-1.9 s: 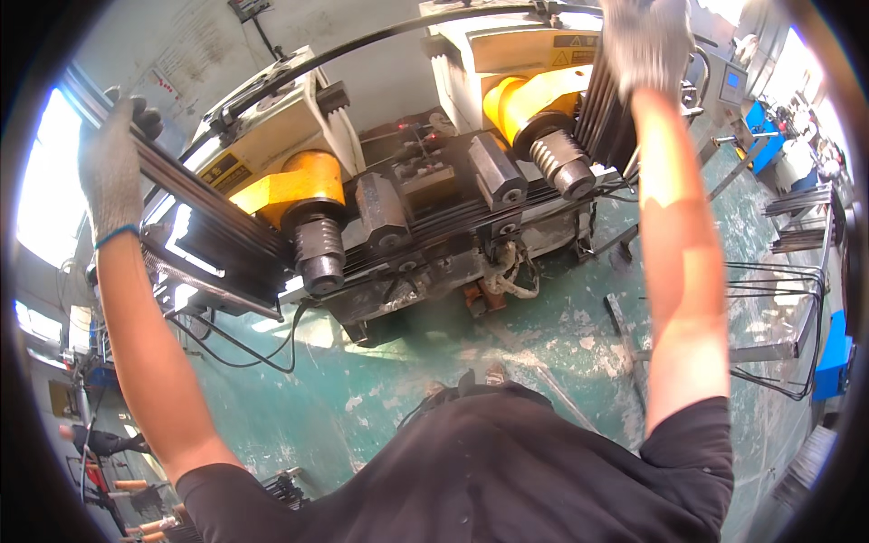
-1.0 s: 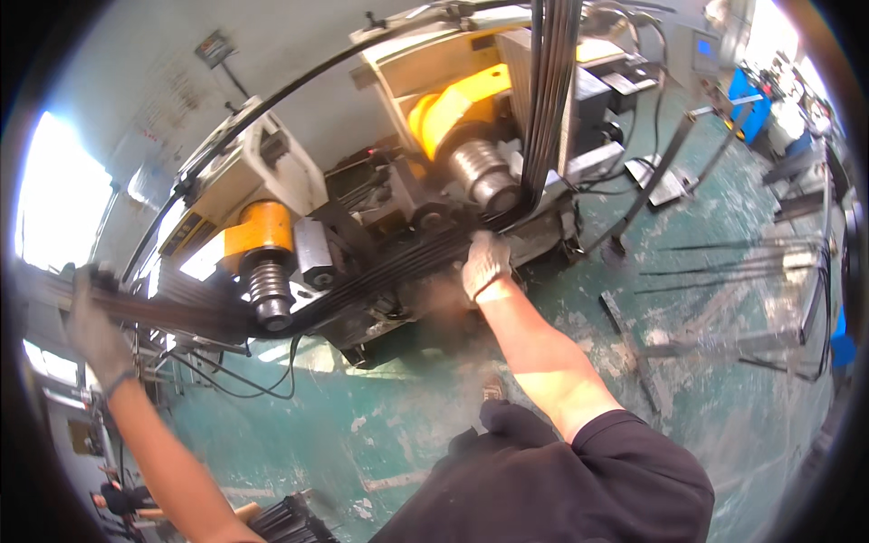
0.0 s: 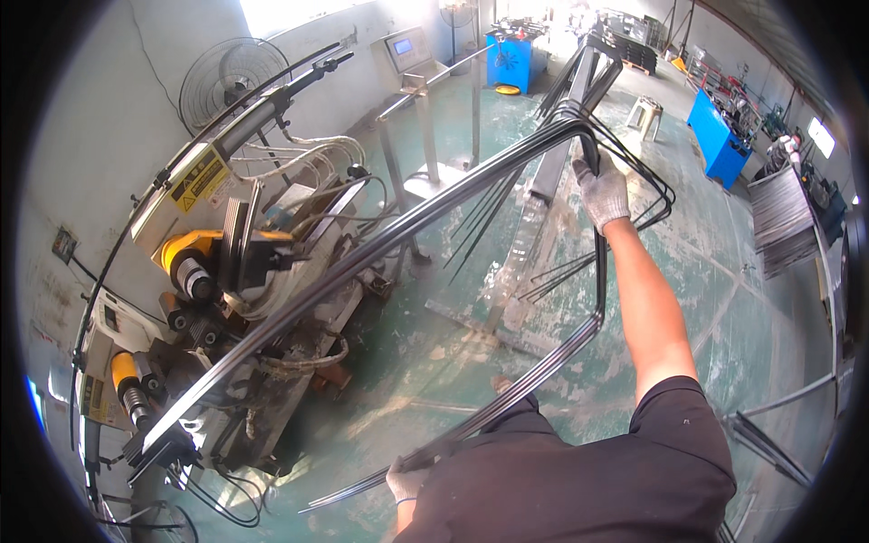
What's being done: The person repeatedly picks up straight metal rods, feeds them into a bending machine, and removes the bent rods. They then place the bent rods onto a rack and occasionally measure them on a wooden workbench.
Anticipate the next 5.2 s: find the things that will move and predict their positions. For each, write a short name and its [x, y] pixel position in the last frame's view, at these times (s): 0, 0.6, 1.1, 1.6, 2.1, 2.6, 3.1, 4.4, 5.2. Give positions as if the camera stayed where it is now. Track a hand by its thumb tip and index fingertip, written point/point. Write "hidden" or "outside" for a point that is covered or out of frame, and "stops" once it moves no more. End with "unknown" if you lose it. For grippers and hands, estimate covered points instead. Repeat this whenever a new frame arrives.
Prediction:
bundle of black metal rods: [600, 265] [565, 136] hidden hidden hidden hidden hidden hidden hidden
left hand: [401, 458]/[410, 451] [450, 397]/[450, 397] [460, 476]/[457, 476] outside outside outside outside outside outside
right hand: [578, 162]/[587, 159] [565, 149]/[562, 142] [476, 231]/[472, 220] [459, 362]/[461, 351] [373, 428]/[372, 419] outside outside outside outside

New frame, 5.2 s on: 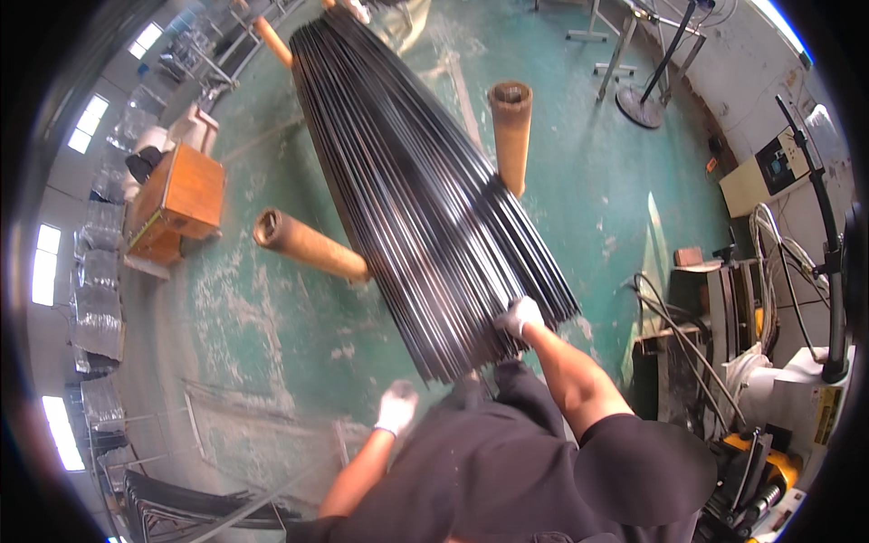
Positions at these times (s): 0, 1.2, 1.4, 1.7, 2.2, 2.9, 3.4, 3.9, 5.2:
bundle of black metal rods: hidden hidden [434, 213] [430, 208] [462, 245] [509, 320] [551, 368] [647, 431] [730, 512]
left hand: [414, 392]/[410, 385] [420, 383]/[417, 375] [425, 380]/[423, 372] [437, 373]/[432, 365] [467, 297]/[471, 301] [533, 334]/[538, 340] [571, 371]/[569, 379] [702, 413]/[702, 407] [773, 390]/[770, 397]
right hand: [496, 323]/[513, 308] [493, 302]/[492, 317] [495, 297]/[482, 320] [496, 303]/[497, 323] [579, 478]/[580, 474] [592, 495]/[599, 495] [619, 527]/[621, 524] [624, 541]/[631, 535] [725, 525]/[726, 521]

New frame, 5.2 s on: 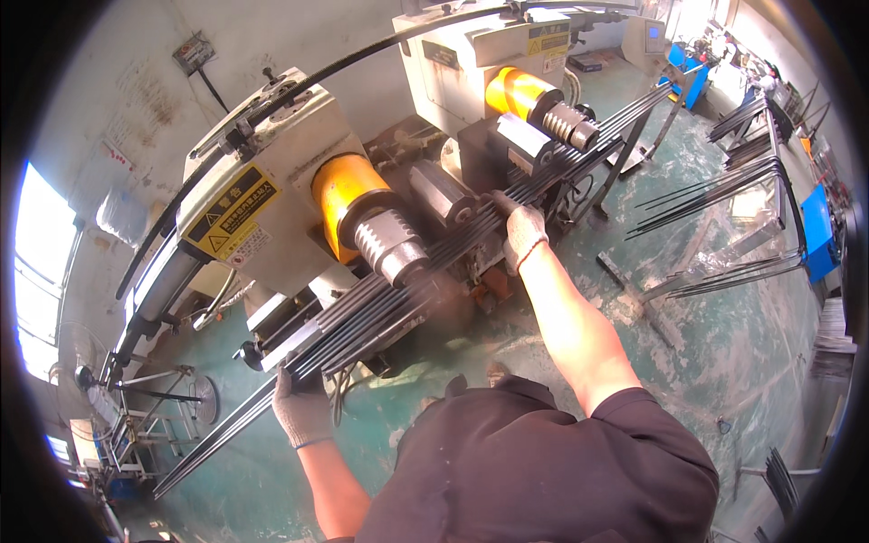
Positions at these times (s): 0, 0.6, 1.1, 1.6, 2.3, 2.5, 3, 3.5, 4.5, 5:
bundle of black metal rods: [459, 242] [458, 234] [447, 240] [463, 240] [432, 264] [379, 289] [379, 292] [342, 318] [339, 316] [408, 290]
left hand: [277, 368]/[288, 355] [250, 375]/[258, 367] [271, 357]/[284, 342] [260, 374]/[263, 363] [219, 409]/[226, 397] [193, 445]/[195, 438] [178, 462]/[180, 466] [178, 461]/[179, 454] [180, 451]/[175, 444] [174, 466]/[180, 455]
right hand: [487, 203]/[483, 203] [504, 179]/[495, 187] [484, 200]/[475, 214] [498, 201]/[493, 205] [545, 191]/[542, 191] [536, 259]/[533, 263] [493, 350]/[490, 358] [473, 351]/[480, 361] [477, 357]/[481, 366] [468, 370]/[476, 380]

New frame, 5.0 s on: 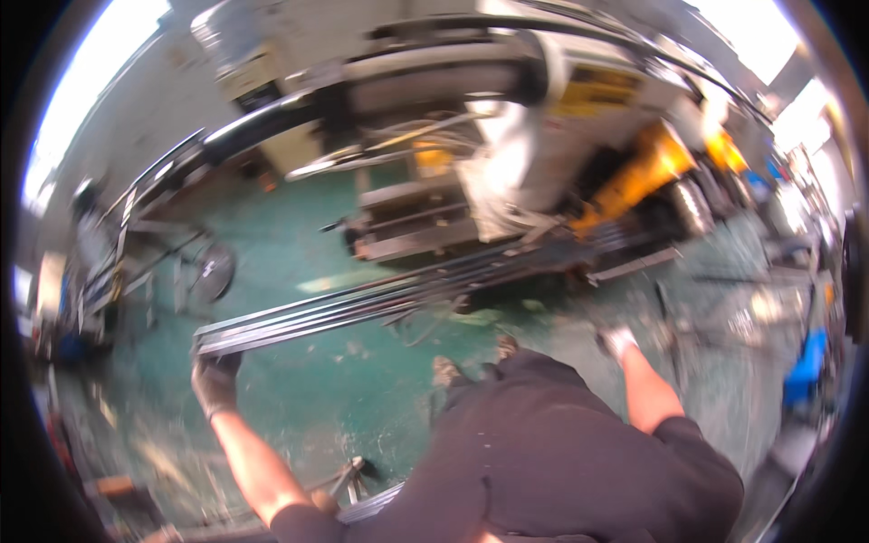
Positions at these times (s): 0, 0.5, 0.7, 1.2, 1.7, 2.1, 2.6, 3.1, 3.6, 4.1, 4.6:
bundle of black metal rods: [625, 238] [671, 219] [671, 219] [671, 219] [671, 219] [671, 219] [671, 219] [671, 219] [695, 201] [721, 204] [736, 210]
left hand: [196, 349]/[210, 334] [341, 365]/[349, 360] [402, 354]/[405, 352] [513, 333]/[510, 337] [508, 313]/[504, 318] [550, 339]/[544, 336] [529, 339]/[525, 338] [482, 315]/[485, 316] [507, 202]/[469, 205] [678, 25]/outside unknown
right hand: [599, 328]/[600, 339] [599, 346]/[598, 356] [617, 368]/[617, 377] [656, 338]/[653, 347] [646, 350]/[646, 361] [661, 280]/[657, 289] [655, 353]/[652, 361] [702, 292]/[700, 297] [746, 185]/[750, 176] [776, 151]/[786, 143] unknown

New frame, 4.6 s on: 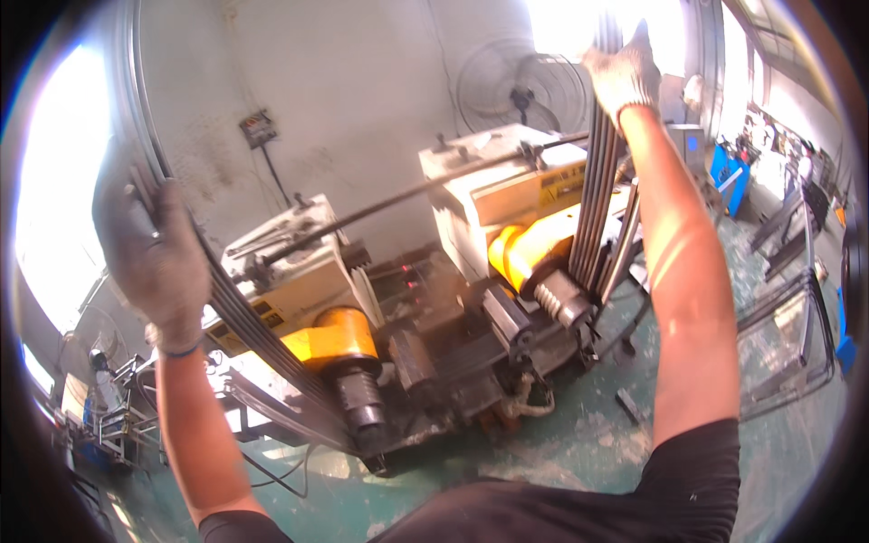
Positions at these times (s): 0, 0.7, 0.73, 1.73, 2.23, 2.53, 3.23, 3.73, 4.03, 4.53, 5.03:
bundle of black metal rods: [464, 369] [462, 377] [462, 374] [458, 371] [456, 377] [468, 377] [462, 367] [473, 436] [476, 481] outside hidden
left hand: [154, 177]/[122, 145] [194, 198]/[187, 180] [193, 196]/[185, 179] [188, 221]/[176, 197] [202, 263]/[195, 244] [191, 262]/[184, 246] [203, 265]/[204, 269] [160, 379]/[165, 374] outside unknown
right hand: [571, 52]/[610, 41] [546, 55]/[552, 69] [544, 55]/[553, 71] [549, 57]/[553, 68] [559, 99]/[562, 111] [569, 117]/[595, 119] [532, 322]/[520, 321] [571, 354]/[557, 348] [585, 347]/[585, 341] [391, 501]/[376, 488] outside

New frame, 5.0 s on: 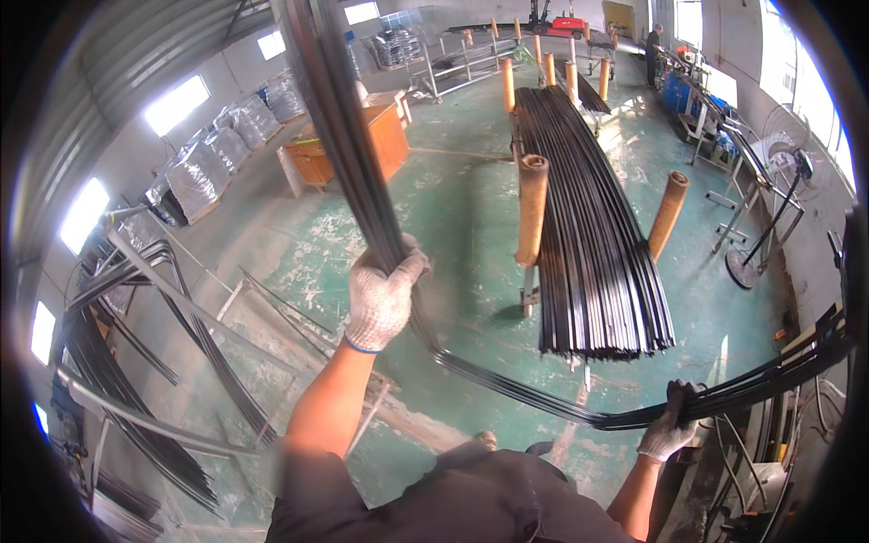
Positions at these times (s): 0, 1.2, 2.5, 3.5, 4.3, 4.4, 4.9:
bundle of black metal rods: [516, 394] [429, 180] [503, 151] [513, 176] [513, 183] [513, 182] [512, 189]
left hand: [419, 258]/[414, 247] [375, 138]/[375, 135] [504, 111]/[507, 109] [513, 150]/[518, 151] [523, 152]/[527, 153] [521, 152]/[525, 153] [518, 156]/[519, 158]
right hand: [679, 395]/[685, 386] [510, 194]/[510, 198] [523, 206]/[523, 213] [530, 211]/[532, 215] [538, 216]/[539, 229] [538, 208]/[534, 228] [523, 221]/[525, 233]

